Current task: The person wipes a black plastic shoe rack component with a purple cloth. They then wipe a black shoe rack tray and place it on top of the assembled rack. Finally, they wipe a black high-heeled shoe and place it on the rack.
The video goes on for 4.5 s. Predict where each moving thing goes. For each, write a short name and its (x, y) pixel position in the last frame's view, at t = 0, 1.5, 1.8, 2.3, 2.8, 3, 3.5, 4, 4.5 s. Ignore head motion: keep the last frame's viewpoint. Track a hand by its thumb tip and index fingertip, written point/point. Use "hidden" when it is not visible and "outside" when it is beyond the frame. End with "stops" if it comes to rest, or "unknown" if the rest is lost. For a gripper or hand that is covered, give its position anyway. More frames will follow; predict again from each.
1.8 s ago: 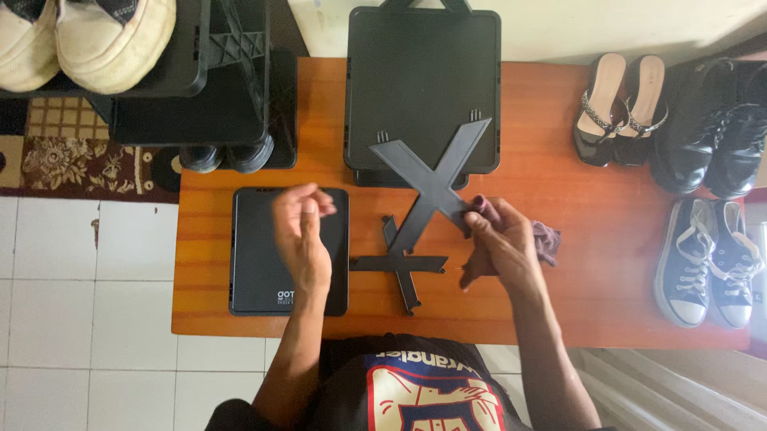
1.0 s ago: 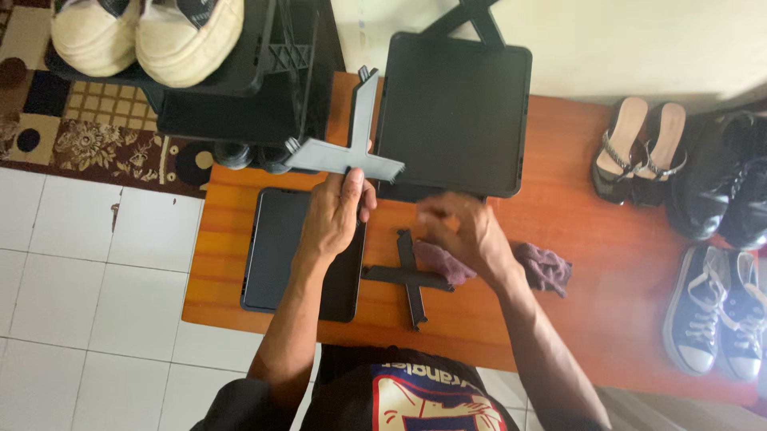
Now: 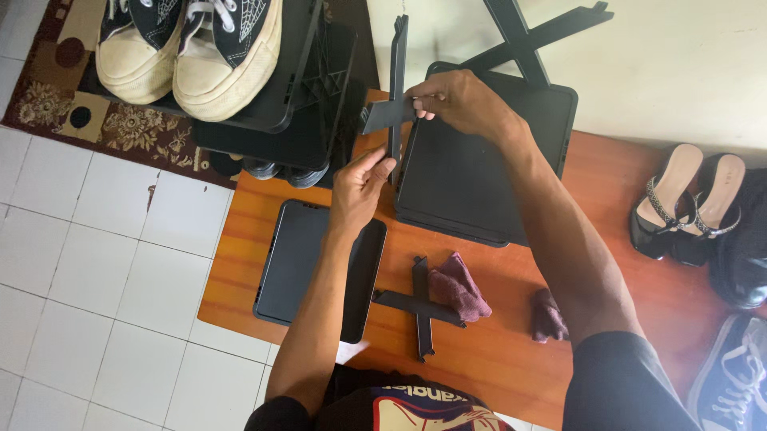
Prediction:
black X-shaped plastic brace: (394, 113) (404, 134) (411, 148) stops
black X-shaped plastic brace: (422, 308) (422, 308) (422, 308) (422, 308) (426, 320) (432, 321) (412, 300) (407, 284) (402, 290)
purple cloth: (459, 290) (459, 290) (459, 290) (459, 290) (466, 318) (464, 326) (447, 306) hidden hidden
left hand: (394, 162)/(396, 145) (398, 172)/(394, 165) (374, 189)/(375, 170) (342, 271)/(349, 263) (379, 288)/(386, 280) (396, 294)/(404, 283) (412, 274)/(425, 277) (409, 263)/(420, 256) (404, 272)/(419, 266)
right hand: (418, 102)/(407, 98) (427, 107)/(411, 102) (439, 142)/(436, 121) (413, 334)/(430, 298) (422, 326)/(447, 299) (428, 323)/(454, 298) (437, 319)/(457, 288) (472, 247)/(470, 248) (439, 215)/(433, 208)

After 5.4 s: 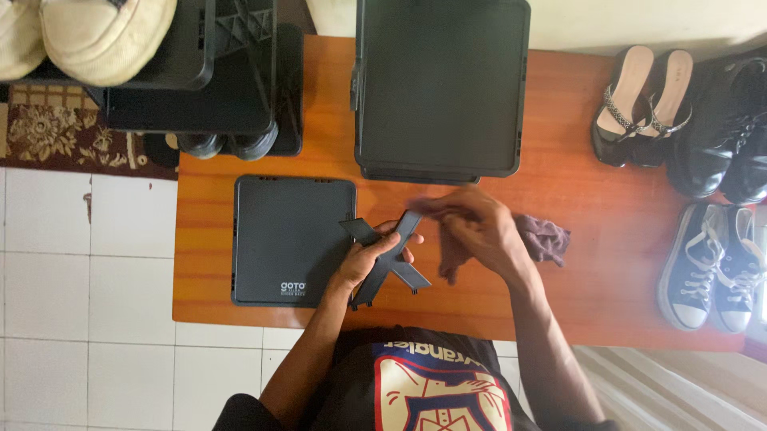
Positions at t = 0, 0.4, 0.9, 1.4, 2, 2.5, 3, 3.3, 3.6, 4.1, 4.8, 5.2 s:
black X-shaped plastic brace: (386, 255) (404, 266) (412, 239) (406, 233) (405, 244) (407, 268) (435, 254) (432, 257) (425, 247) (432, 252) (432, 247) (429, 232)
purple cloth: (451, 239) (437, 212) (387, 277) (377, 292) (456, 277) (439, 215) (472, 231) (476, 197) (494, 229) (475, 227) (466, 213) (450, 241)
left hand: (397, 233)/(413, 227) (399, 236)/(429, 252) (365, 201)/(430, 214) (356, 194)/(428, 199) (359, 198)/(432, 214) (443, 254)/(448, 235) (444, 245)/(398, 192) (416, 225)/(444, 221) (408, 218)/(435, 210) (419, 224)/(442, 220) (416, 218)/(442, 210) (416, 209)/(442, 200)
right hand: (450, 222)/(433, 209) (437, 225)/(438, 211) (391, 290)/(388, 282) (385, 299)/(379, 291) (455, 282)/(437, 268) (441, 200)/(444, 194) (468, 223)/(471, 215) (482, 207)/(479, 190) (479, 219)/(477, 205) (462, 223)/(465, 213) (454, 214)/(460, 208) (439, 241)/(442, 230)

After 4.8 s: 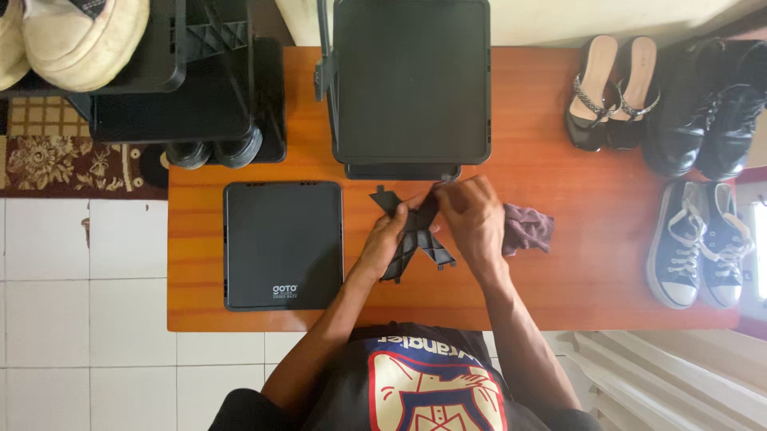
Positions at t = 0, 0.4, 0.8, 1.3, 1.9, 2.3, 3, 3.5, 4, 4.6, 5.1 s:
black X-shaped plastic brace: (416, 230) (413, 216) (415, 220) (418, 241) (411, 227) (398, 219) (403, 213) (413, 224) (430, 224) (391, 199) (390, 192)
purple cloth: (445, 192) (429, 218) (433, 231) (418, 222) (419, 236) (426, 254) (405, 246) (456, 224) (463, 222) (445, 230) (426, 239)
left hand: (401, 204)/(427, 197) (400, 196)/(426, 187) (393, 196)/(426, 198) (386, 195)/(436, 206) (378, 187)/(436, 192) (350, 182)/(411, 186) (355, 177)/(416, 183) (382, 192)/(420, 186) (431, 224)/(381, 176) (377, 182)/(392, 176) (372, 186)/(386, 179)
right hand: (436, 197)/(442, 191) (423, 224)/(425, 213) (421, 230)/(424, 215) (412, 228)/(410, 210) (415, 242)/(411, 225) (419, 255)/(414, 243) (388, 252)/(388, 238) (440, 208)/(437, 200) (469, 199)/(464, 196) (432, 236)/(438, 226) (426, 262)/(442, 232)

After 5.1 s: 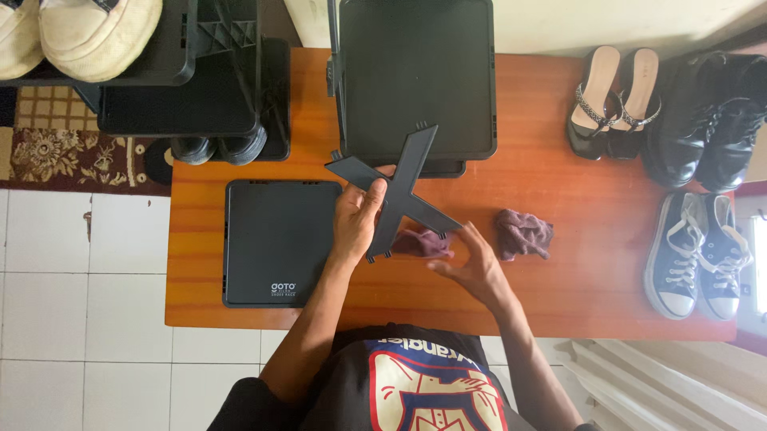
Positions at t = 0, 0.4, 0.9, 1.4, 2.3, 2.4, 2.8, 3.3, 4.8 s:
black X-shaped plastic brace: (395, 194) (419, 203) (479, 208) (555, 70) (538, 65) (535, 65) (531, 70) stops
left hand: (378, 187)/(391, 181) (409, 187)/(421, 179) (466, 207)/(468, 193) (489, 55)/(521, 36) (495, 48)/(514, 31) (494, 47)/(513, 30) (486, 57)/(507, 36) (472, 120)/(480, 79) (255, 250)/(218, 248)
right hand: (429, 264)/(445, 235) (451, 235)/(440, 237) (476, 209)/(480, 199) (541, 66)/(549, 74) (523, 63)/(528, 76) (522, 61)/(528, 76) (519, 63)/(527, 68) (497, 127)/(522, 105) (364, 247)/(361, 231)

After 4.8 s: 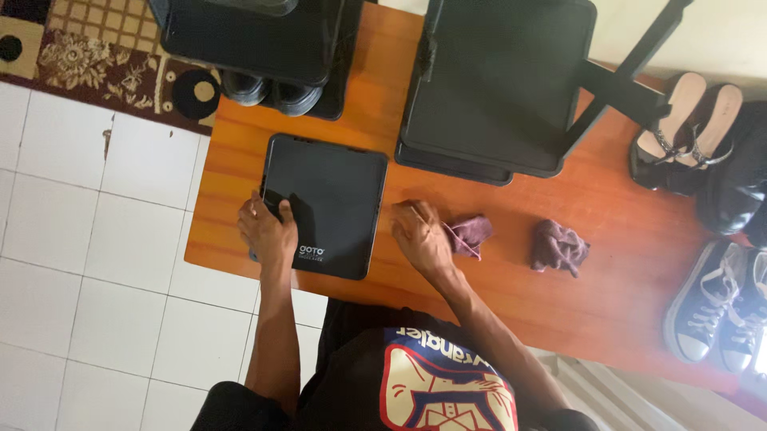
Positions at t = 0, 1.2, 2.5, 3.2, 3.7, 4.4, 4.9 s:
purple cloth: (467, 235) (478, 225) (496, 200) (512, 207) (510, 200) (585, 212) (596, 234)
black square tray with white logo: (319, 207) (397, 243) (429, 246) (455, 235) (498, 210) (495, 216) (520, 238)
left hand: (290, 206)/(255, 195) (353, 209)/(350, 205) (418, 172)/(410, 155) (461, 218)/(432, 199) (467, 212)/(448, 187) (461, 220)/(437, 200) (440, 227)/(433, 210)
right hand: (402, 227)/(403, 211) (485, 232)/(490, 212) (500, 199)/(501, 204) (516, 210)/(526, 203) (510, 205)/(512, 191) (593, 201)/(578, 203) (598, 224)/(581, 233)

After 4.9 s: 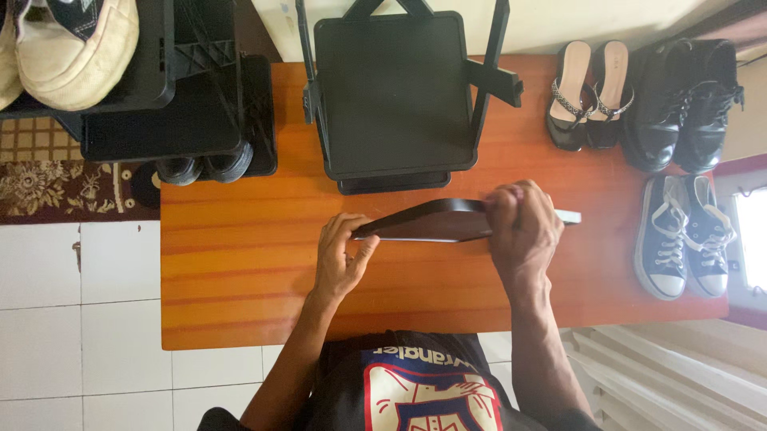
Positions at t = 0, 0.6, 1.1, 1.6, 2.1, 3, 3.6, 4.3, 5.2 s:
purple cloth: (503, 198) (472, 194) (436, 193) (479, 200) (450, 196) (455, 186) (476, 189) (439, 201) (401, 211)
black square tray with white logo: (455, 221) (421, 211) (386, 220) (408, 230) (423, 224) (410, 237) (402, 243) (407, 236) (443, 195)
left hand: (377, 234)/(368, 221) (352, 226)/(356, 222) (390, 226)/(394, 203) (391, 225)/(391, 209) (373, 242)/(368, 230) (406, 251)/(403, 209) (373, 243)/(371, 246) (408, 233)/(403, 217) (393, 204)/(399, 194)
right hand: (502, 189)/(494, 201) (468, 185)/(470, 190) (439, 179)/(438, 185) (492, 189)/(470, 191) (459, 184)/(445, 186) (452, 172)/(447, 190) (485, 180)/(472, 191) (444, 185)/(455, 197) (391, 236)/(401, 204)

